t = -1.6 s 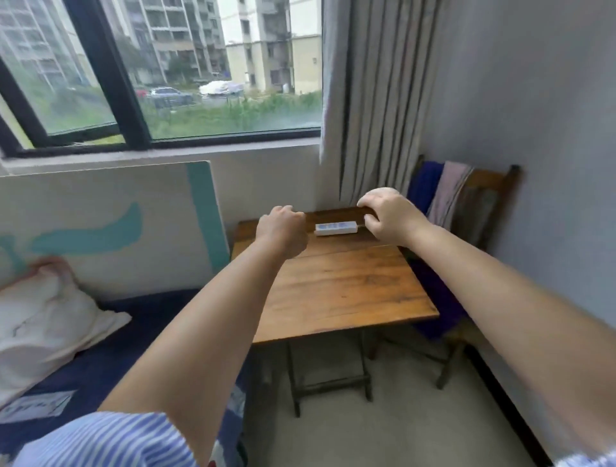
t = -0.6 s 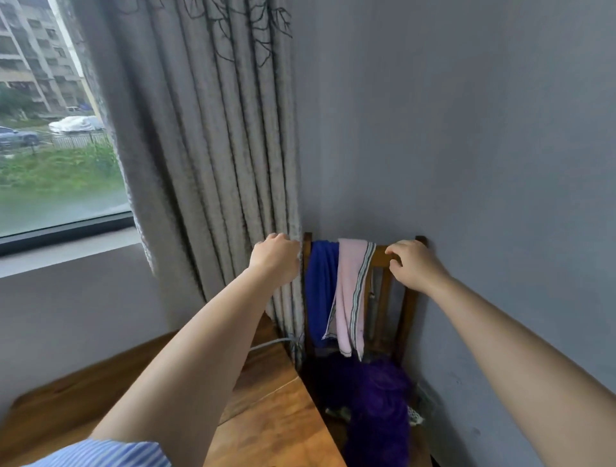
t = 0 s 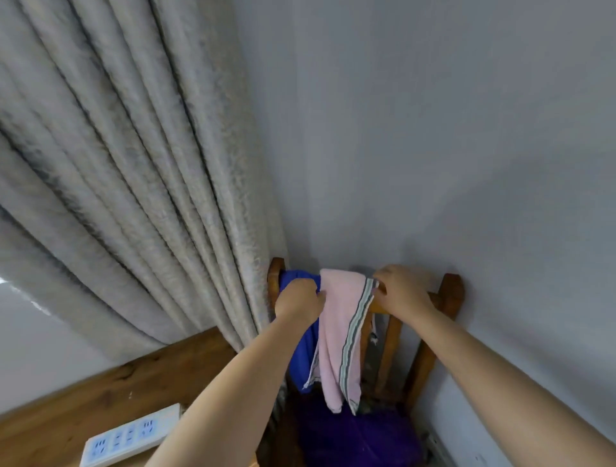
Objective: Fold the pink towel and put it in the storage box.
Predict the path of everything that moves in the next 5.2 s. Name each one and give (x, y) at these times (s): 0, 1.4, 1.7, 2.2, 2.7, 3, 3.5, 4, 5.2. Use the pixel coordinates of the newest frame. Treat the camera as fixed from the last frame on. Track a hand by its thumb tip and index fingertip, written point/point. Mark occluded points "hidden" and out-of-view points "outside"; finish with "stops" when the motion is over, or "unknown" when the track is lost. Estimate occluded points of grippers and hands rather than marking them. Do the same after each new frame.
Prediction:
pink towel with striped border: (343, 332) outside outside outside outside outside outside outside outside
left hand: (320, 288)/(309, 299) outside unknown
right hand: (372, 283)/(373, 285) outside outside outside outside outside outside outside outside

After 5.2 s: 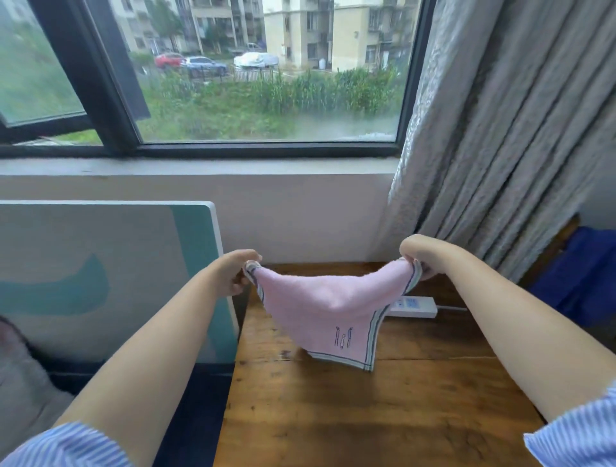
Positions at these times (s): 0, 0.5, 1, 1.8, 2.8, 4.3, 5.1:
pink towel with striped border: (332, 310) (346, 312) (311, 249) (321, 388) (329, 418) (331, 398) (331, 394)
left hand: (258, 263)/(256, 269) (253, 257)/(260, 254) (232, 209)/(227, 208) (244, 461)/(245, 461) (260, 372)/(265, 367) (277, 334)/(276, 338) (274, 340)/(273, 340)
right hand: (406, 255)/(404, 260) (428, 264)/(419, 269) (379, 186)/(373, 173) (406, 432)/(405, 419) (370, 354)/(366, 356) (362, 325)/(361, 329) (366, 331)/(366, 329)

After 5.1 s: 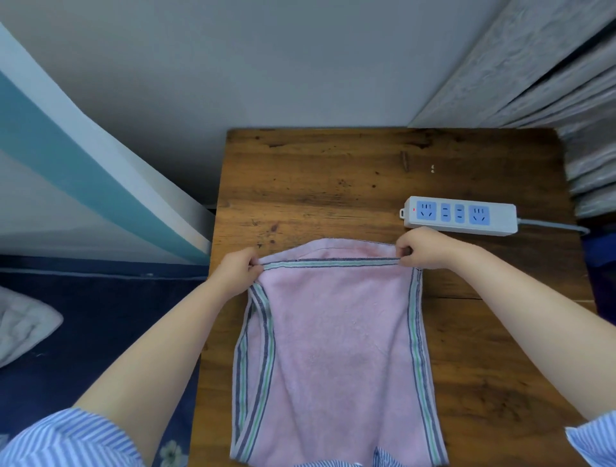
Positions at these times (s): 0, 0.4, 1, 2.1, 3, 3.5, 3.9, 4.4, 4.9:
pink towel with striped border: (339, 356) (333, 370) (317, 420) (276, 403) (267, 414) (284, 437) (400, 375) (344, 317) (305, 267)
left hand: (260, 266)/(257, 271) (239, 263)/(227, 274) (178, 315)/(161, 315) (168, 456)/(172, 445) (94, 459)/(117, 445) outside outside outside/(45, 145) (128, 280)/(134, 294)
right hand: (399, 262)/(401, 267) (414, 276)/(421, 282) (468, 350)/(462, 340) (369, 447)/(361, 441) (367, 377)/(350, 358) outside unknown

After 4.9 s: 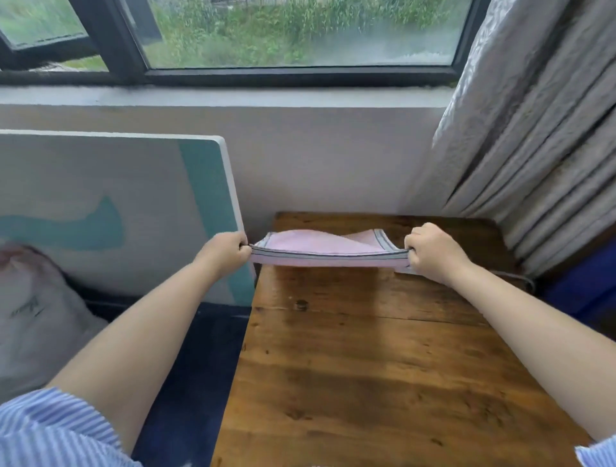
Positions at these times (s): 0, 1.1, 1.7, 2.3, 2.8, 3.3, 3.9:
pink towel with striped border: (327, 247) (336, 358) (340, 349) (339, 349) (341, 347) (339, 343) (339, 348)
left hand: (241, 244)/(242, 252) (259, 352)/(254, 353) (279, 296)/(280, 300) (278, 300)/(268, 300) (260, 338)/(261, 352) (283, 337)/(284, 321) (296, 342)/(290, 319)
right hand: (411, 246)/(409, 248) (411, 361)/(410, 375) (405, 311)/(400, 314) (402, 315)/(409, 303) (316, 339)/(318, 318) (330, 342)/(333, 325) (394, 359)/(402, 340)

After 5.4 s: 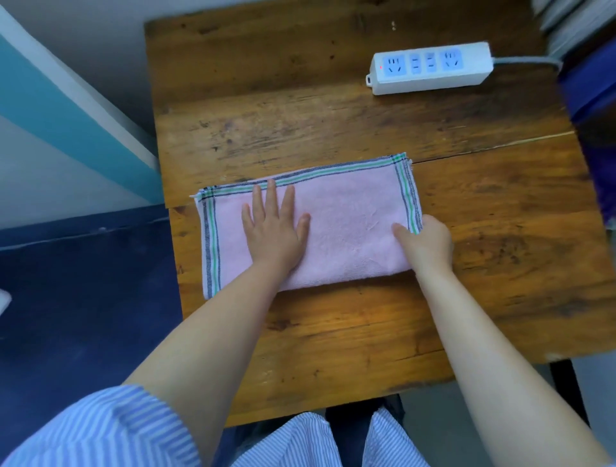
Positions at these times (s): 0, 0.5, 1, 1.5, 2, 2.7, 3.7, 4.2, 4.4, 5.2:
pink towel with striped border: (311, 226) (254, 224) (253, 233) (251, 233) (253, 234) (255, 234) (264, 239) (190, 416) outside hidden
left hand: (302, 213)/(285, 182) (204, 251)/(202, 223) (166, 273)/(178, 264) (208, 200)/(202, 205) (208, 211)/(203, 207) (238, 256)/(238, 220) (228, 308)/(246, 277) outside outside unknown
right hand: (397, 221)/(404, 227) (251, 238)/(248, 230) (205, 277)/(216, 267) (277, 231)/(278, 212) (262, 241)/(259, 208) (256, 206)/(257, 175) (317, 257)/(317, 259) (242, 369)/(200, 321) outside unknown

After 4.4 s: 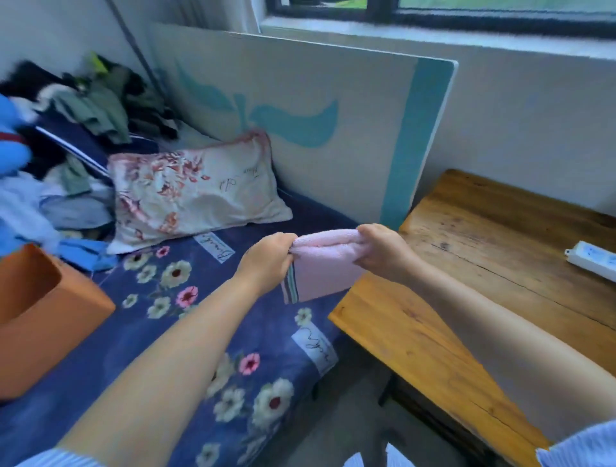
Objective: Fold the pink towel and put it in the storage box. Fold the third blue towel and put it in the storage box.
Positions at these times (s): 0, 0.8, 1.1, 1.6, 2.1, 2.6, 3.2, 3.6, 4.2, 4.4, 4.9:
pink towel with striped border: (324, 264) outside outside outside outside outside stops
left hand: (290, 251)/(291, 249) outside outside outside outside outside (8, 351)/outside outside outside outside outside
right hand: (351, 258)/(354, 242) outside outside outside outside (4, 317)/(19, 317) (8, 348)/(6, 336) (5, 333)/outside outside outside outside

